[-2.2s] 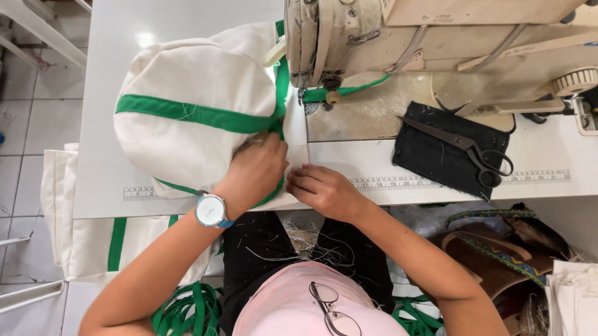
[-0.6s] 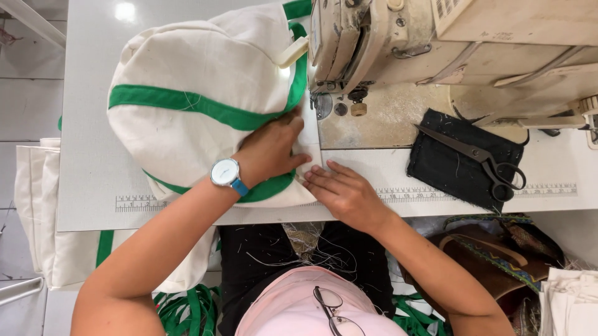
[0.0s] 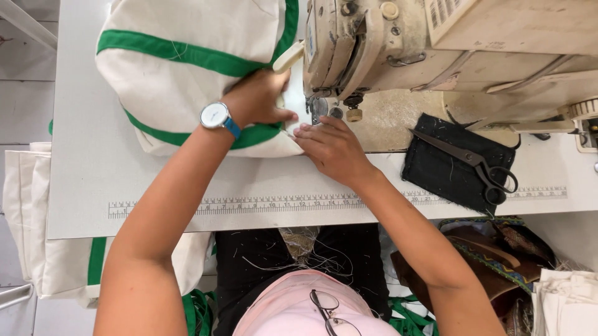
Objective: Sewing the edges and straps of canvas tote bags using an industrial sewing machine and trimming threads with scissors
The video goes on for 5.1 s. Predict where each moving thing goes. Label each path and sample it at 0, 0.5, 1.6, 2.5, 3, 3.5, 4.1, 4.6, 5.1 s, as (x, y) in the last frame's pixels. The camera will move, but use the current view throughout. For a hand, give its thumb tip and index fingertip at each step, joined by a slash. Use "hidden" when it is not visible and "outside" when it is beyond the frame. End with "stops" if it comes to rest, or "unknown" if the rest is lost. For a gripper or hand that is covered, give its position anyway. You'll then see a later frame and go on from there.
white canvas tote bag with green straps: (198, 65) (201, 69) (187, 134) (214, 145) (214, 151) (193, 142) (199, 139) (206, 105) (207, 105)
left hand: (293, 123)/(282, 92) (246, 12)/(238, 17) (267, 147)/(267, 117) (304, 119)/(287, 103) (295, 110)/(285, 112) (304, 152)/(295, 151) (307, 148)/(302, 148) (305, 108)/(296, 113) (304, 125)/(290, 125)
right hand: (297, 147)/(295, 141) (298, 131)/(297, 122) (310, 188)/(299, 179) (315, 186)/(291, 179) (317, 191)/(293, 182) (311, 189)/(298, 185) (313, 183)/(305, 174) (317, 151)/(305, 139) (319, 149)/(306, 137)

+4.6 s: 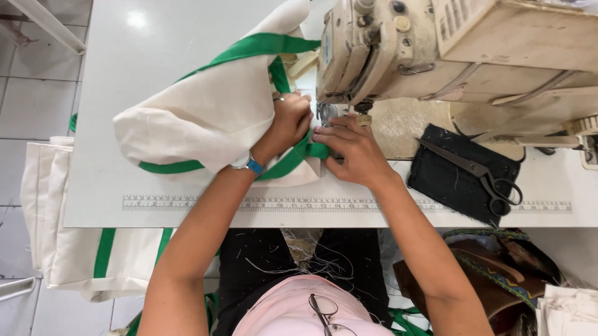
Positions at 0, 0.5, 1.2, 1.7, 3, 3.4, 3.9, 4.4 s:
white canvas tote bag with green straps: (222, 107) (224, 107) (223, 114) (222, 117) (220, 115) (219, 115) (217, 113) (218, 119)
large black metal scissors: (478, 172) (478, 172) (478, 172) (475, 171) (406, 152) (374, 149) (373, 150) (452, 173)
left hand: (315, 114)/(306, 118) (313, 130)/(301, 129) (311, 146)/(298, 153) (235, 274)/(256, 269) (313, 120)/(310, 125) (312, 122)/(308, 124) (311, 121)/(308, 124) (369, 243)/(353, 238)
right hand: (326, 155)/(314, 142) (327, 153)/(316, 141) (383, 151)/(382, 131) (451, 162)/(453, 149) (367, 148)/(378, 139) (336, 138)/(344, 130) (334, 134)/(342, 132) (405, 153)/(412, 144)

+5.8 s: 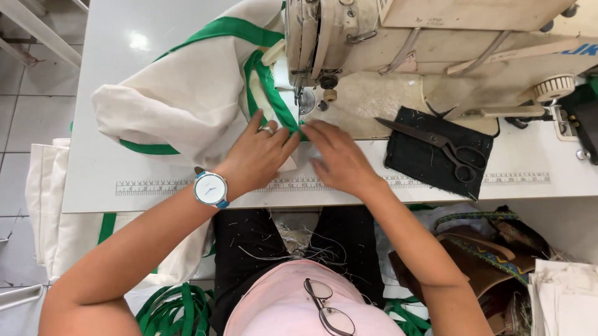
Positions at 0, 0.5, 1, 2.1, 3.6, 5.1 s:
white canvas tote bag with green straps: (201, 98) (200, 99) (202, 102) (204, 115) (202, 114) (202, 106)
large black metal scissors: (439, 142) (439, 142) (439, 142) (439, 142) (356, 125) (447, 140)
left hand: (271, 180)/(296, 137) (304, 162)/(298, 148) (300, 128)/(304, 128) (306, 114)/(300, 117) (287, 117)/(287, 118) (313, 165)/(300, 134)
right hand: (312, 157)/(303, 128) (318, 149)/(310, 131) (315, 130)/(311, 131) (333, 148)/(330, 129) (309, 121)/(322, 124) (318, 126)/(312, 126)

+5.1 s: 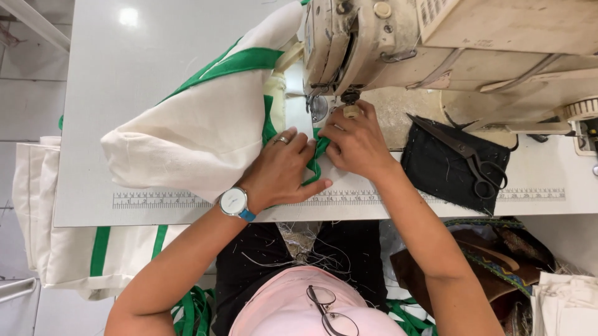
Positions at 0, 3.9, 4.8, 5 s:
white canvas tote bag with green straps: (210, 121) (111, 159) (125, 189) (125, 188)
large black metal scissors: (465, 151) (465, 151) (424, 188) (365, 200)
left hand: (329, 184)/(313, 146) (218, 149)/(214, 139) (241, 178)/(235, 171) (238, 179)/(233, 172)
right hand: (333, 139)/(327, 139) outside (429, 233)/(439, 227) (375, 249)/(377, 245)

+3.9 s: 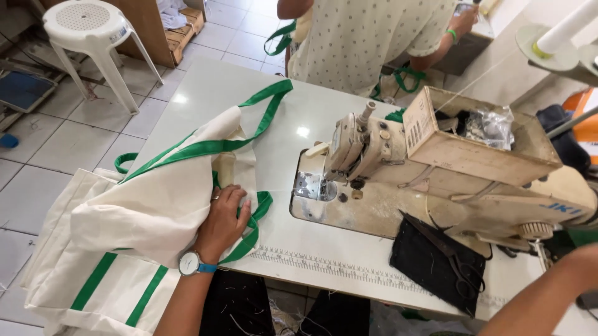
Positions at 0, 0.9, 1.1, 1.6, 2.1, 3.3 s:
white canvas tote bag with green straps: (168, 191) (174, 214) (175, 214) (181, 213) (180, 214) (220, 253)
large black metal scissors: (448, 254) (413, 274) (360, 276) (278, 267) (286, 269) (439, 282)
left hand: (249, 202)/(247, 195) (262, 228)/(260, 221) (259, 228)/(258, 221) (261, 228)/(261, 221) (257, 224)/(258, 217) (159, 124)/(173, 69)
right hand: outside/(574, 252) (416, 318)/(426, 315) (365, 325)/(367, 323) (281, 303)/(285, 316) (288, 313)/(291, 323) (343, 301)/(355, 257)

